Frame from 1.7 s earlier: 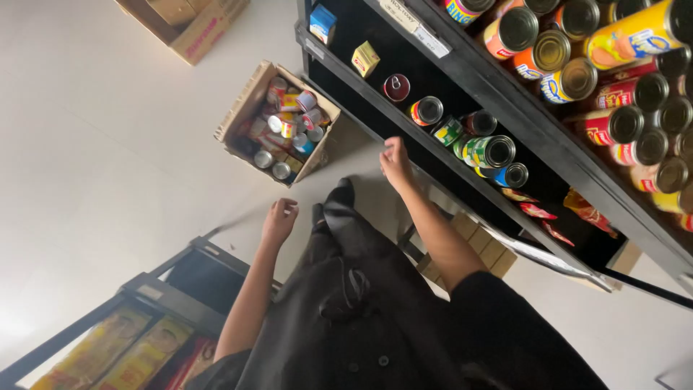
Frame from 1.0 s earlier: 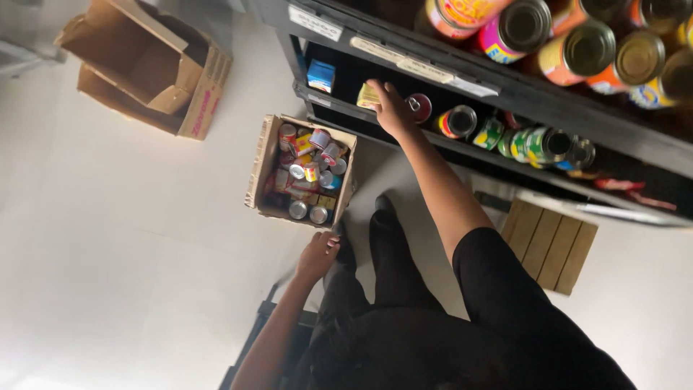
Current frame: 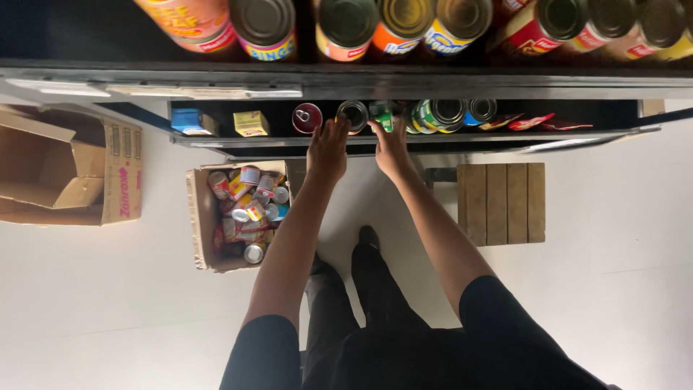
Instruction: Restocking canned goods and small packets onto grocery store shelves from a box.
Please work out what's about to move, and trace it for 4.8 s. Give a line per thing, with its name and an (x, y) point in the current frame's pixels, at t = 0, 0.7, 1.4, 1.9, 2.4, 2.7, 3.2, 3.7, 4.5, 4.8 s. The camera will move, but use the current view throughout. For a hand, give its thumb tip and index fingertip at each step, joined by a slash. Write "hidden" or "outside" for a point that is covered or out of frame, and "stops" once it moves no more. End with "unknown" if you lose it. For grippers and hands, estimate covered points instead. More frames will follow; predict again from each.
green and yellow labelled can: (443, 113) (443, 113) (443, 113) (443, 113) (443, 113) (443, 113) (443, 113) (443, 113) (450, 102) (433, 102)
blue and white labelled can: (480, 110) (480, 110) (480, 110) (480, 110) (480, 110) (480, 110) (480, 110) (488, 109) (504, 105) (492, 102)
small green labelled can: (383, 115) (372, 106) (385, 107) stops
orange and red labelled can: (351, 116) (346, 103) (349, 108) (361, 100) stops
dark red and yellow packet: (500, 121) (500, 121) (500, 121) (500, 121) (500, 121) (503, 120) (507, 118) (531, 111) stops
bright red packet: (531, 122) (531, 122) (531, 122) (531, 122) (531, 122) (531, 122) (531, 122) (548, 116) (560, 111) (560, 111)
dark red packet: (566, 127) (566, 127) (566, 127) (566, 127) (566, 127) (566, 127) (561, 126) (568, 123) (583, 116) (583, 116)
left hand: (343, 151)/(346, 119) (347, 143)/(348, 109) (341, 115)/(342, 107) (445, 139)/(420, 102) (479, 156)/(486, 141) (508, 127)/(529, 106) (492, 125)/(505, 114) (500, 117)/(505, 96) (468, 116)/(472, 83) (436, 119)/(424, 84)
right hand: (383, 136)/(371, 117) (365, 112)/(379, 95) (389, 130)/(386, 122) (481, 163)/(499, 149) (531, 149)/(528, 147) (551, 141)/(569, 119) (565, 129)/(554, 122) (547, 127)/(551, 108) (490, 119)/(502, 91) (463, 114)/(464, 97)

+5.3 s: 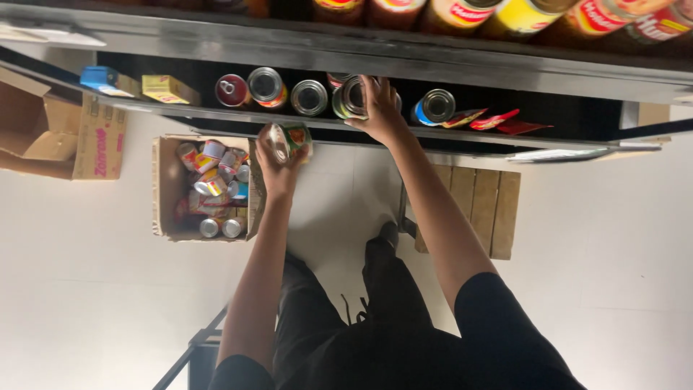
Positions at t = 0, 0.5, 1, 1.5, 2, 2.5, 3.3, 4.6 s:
green and yellow labelled can: (290, 141) (299, 154) (350, 105) (358, 104) stops
green and yellow labelled can: (351, 100) (379, 102) (395, 106) stops
blue and white labelled can: (434, 107) (434, 107) (429, 112) (433, 112) (395, 153) (379, 207) (437, 223) (303, 147)
small green labelled can: (309, 97) (309, 97) (309, 97) (309, 97) (309, 97) (335, 108) hidden (449, 108)
left hand: (308, 149)/(269, 126) (319, 169)/(279, 138) (351, 127)/(343, 81) (355, 137)/(335, 90) (292, 115)/(265, 76) (347, 121)/(335, 77) (455, 103)/(465, 78) (300, 151)/(302, 134)
right hand: (348, 125)/(361, 72) (362, 118)/(403, 85) (409, 112)/(435, 85) (430, 123)/(435, 100) (400, 165)/(423, 155) (383, 220)/(407, 212) (432, 237)/(454, 228) (316, 136)/(328, 134)

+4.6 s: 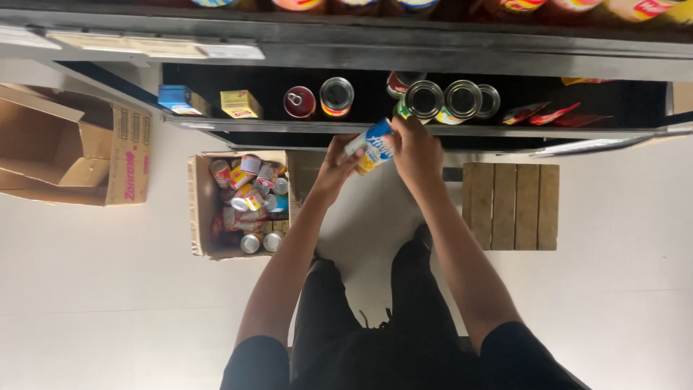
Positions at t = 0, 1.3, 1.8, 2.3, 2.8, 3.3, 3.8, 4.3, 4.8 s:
green and yellow labelled can: (421, 102) (421, 102) (438, 104) (478, 111) (497, 98) stops
green and yellow labelled can: (460, 101) (460, 101) (468, 107) (504, 147) (529, 153) (471, 161) (467, 167) (469, 175) (472, 161)
blue and white labelled can: (374, 146) (367, 105) (384, 97) stops
short can with green label: hidden hidden hidden (434, 100) (434, 100) (423, 103) (424, 97) (426, 91) (404, 99)
orange and red labelled can: (336, 96) (332, 103) (352, 95) stops
left hand: (361, 152)/(356, 136) (339, 134)/(334, 108) (433, 139)/(418, 94) (465, 140)/(459, 102) (483, 119)/(479, 92) (404, 124)/(409, 111) (410, 122)/(407, 106) (422, 111)/(416, 92) (404, 113)/(405, 104)
right hand: (382, 135)/(393, 133) (377, 127)/(368, 115) (436, 139)/(445, 99) (481, 155)/(511, 131) (500, 173)/(527, 141) (453, 178)/(452, 149) (450, 180)/(454, 153) (452, 189)/(456, 162) (451, 174)/(467, 147)

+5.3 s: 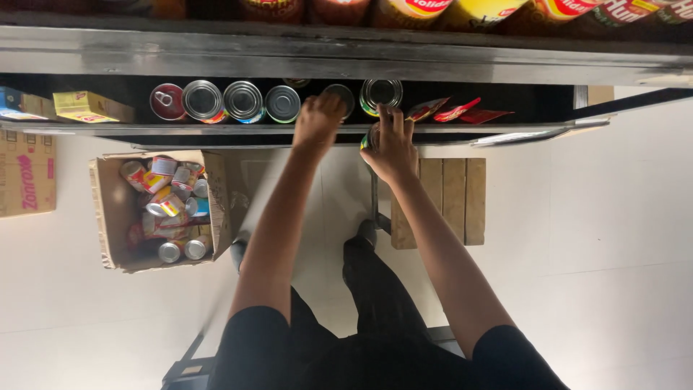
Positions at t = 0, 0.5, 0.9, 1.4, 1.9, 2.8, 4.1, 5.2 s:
green and yellow labelled can: (381, 95) (381, 95) (381, 95) (396, 94) (390, 97) (376, 104) stops
green and yellow labelled can: (375, 140) (378, 137) (402, 160) (414, 199) (426, 203) (431, 215) (629, 201) (528, 202)
short can with blue and yellow label: (337, 102) (322, 104) (317, 109) stops
left hand: (335, 120)/(341, 106) (327, 126)/(324, 109) (371, 119)/(350, 86) (395, 113)/(377, 88) (388, 86)/(395, 71) (393, 209)/(380, 182) (589, 164)/(572, 156) (500, 168)/(489, 158)
right hand: (365, 153)/(382, 103) (372, 147)/(384, 104) (396, 161)/(415, 139) (411, 201)/(426, 181) (418, 208)/(431, 187) (409, 224)/(436, 189) outside outside

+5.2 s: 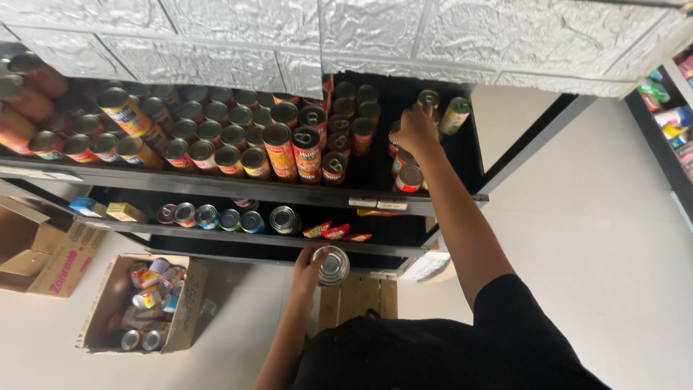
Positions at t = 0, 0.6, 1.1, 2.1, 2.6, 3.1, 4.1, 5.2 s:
green and yellow labelled can: (330, 264) (332, 267) (331, 274) (326, 280) (332, 286) (327, 284) (331, 284) (348, 287)
slim red can: (408, 179) (408, 179) (408, 179) (404, 179) (384, 145) (385, 136) stops
slim red can: (404, 160) (404, 160) (392, 122) (387, 113) stops
slim yellow pull-tab can: (398, 132) (392, 95) stops
slim yellow pull-tab can: (428, 101) (428, 101) (428, 101) (428, 101) (428, 101) (420, 99) (413, 99) (413, 99)
slim yellow pull-tab can: (430, 120) (430, 120) (430, 120) (430, 120) (430, 120) (416, 117) stops
slim yellow pull-tab can: (428, 140) (428, 140) (428, 140) (428, 140) (428, 140) (428, 140) (411, 140) (416, 135)
slim yellow pull-tab can: (437, 163) (437, 163) (437, 163) (437, 163) (437, 163) (437, 163) (437, 163) (417, 155)
left hand: (325, 250)/(327, 248) (324, 253)/(325, 250) (324, 259)/(326, 257) (317, 267)/(319, 262) (325, 272)/(327, 269) (319, 270)/(320, 267) (322, 270)/(323, 266) (341, 272)/(342, 271)
right hand: (392, 138)/(406, 120) (387, 95)/(406, 77) (384, 115)/(388, 113) (397, 183)/(410, 157) (382, 150)/(392, 126) (405, 107)/(437, 86) (401, 139)/(428, 129) (399, 160)/(430, 150)

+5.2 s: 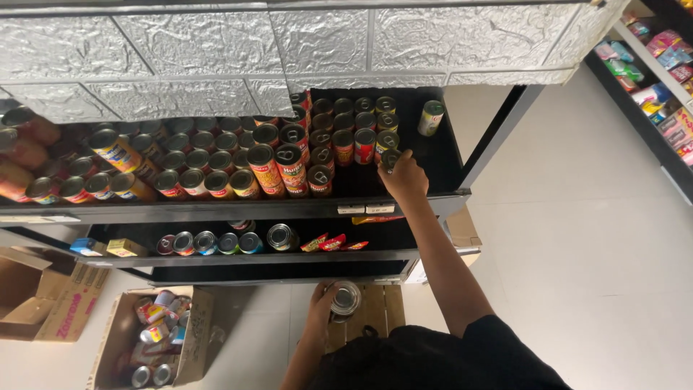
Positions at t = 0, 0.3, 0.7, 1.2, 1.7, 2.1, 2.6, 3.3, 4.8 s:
green and yellow labelled can: (344, 298) (342, 295) (346, 295) (342, 298) (343, 290) (353, 252) (438, 156) (428, 165) (428, 165)
slim pale green can: (431, 117) (431, 117) (431, 117) (431, 117) (425, 136) (442, 180) (452, 239) (454, 243) (374, 152)
left hand: (336, 284)/(337, 283) (334, 283)/(335, 281) (337, 284)/(339, 282) (334, 285)/(336, 282) (334, 277)/(337, 271) (339, 232)/(354, 233) (448, 142)/(436, 134) (416, 141)/(417, 138) (358, 229)/(363, 225)
right hand: (378, 167)/(408, 155) (378, 167)/(403, 161) (377, 167)/(407, 152) (390, 165)/(424, 136) (419, 141)/(428, 127) (439, 188)/(460, 164) (464, 234)/(464, 215) (455, 238)/(458, 218) (377, 158)/(372, 153)

